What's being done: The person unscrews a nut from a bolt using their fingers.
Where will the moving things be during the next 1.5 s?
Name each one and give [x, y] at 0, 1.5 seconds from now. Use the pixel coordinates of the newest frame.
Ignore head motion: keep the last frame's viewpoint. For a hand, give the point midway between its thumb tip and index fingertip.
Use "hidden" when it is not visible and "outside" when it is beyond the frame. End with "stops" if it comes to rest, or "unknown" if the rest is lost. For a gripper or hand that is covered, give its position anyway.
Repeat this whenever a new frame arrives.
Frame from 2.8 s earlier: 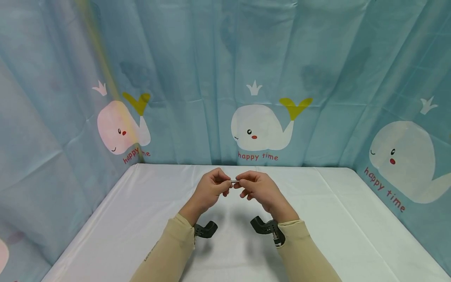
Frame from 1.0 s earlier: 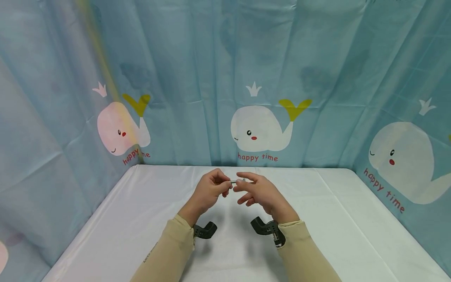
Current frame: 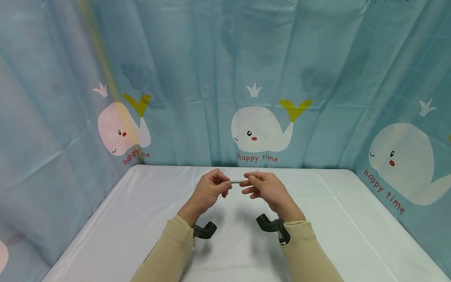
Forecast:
silver metal bolt: [235, 182] [235, 207]
small metal nut: [247, 181] [278, 201]
left hand: [225, 185] [225, 207]
right hand: [241, 178] [275, 202]

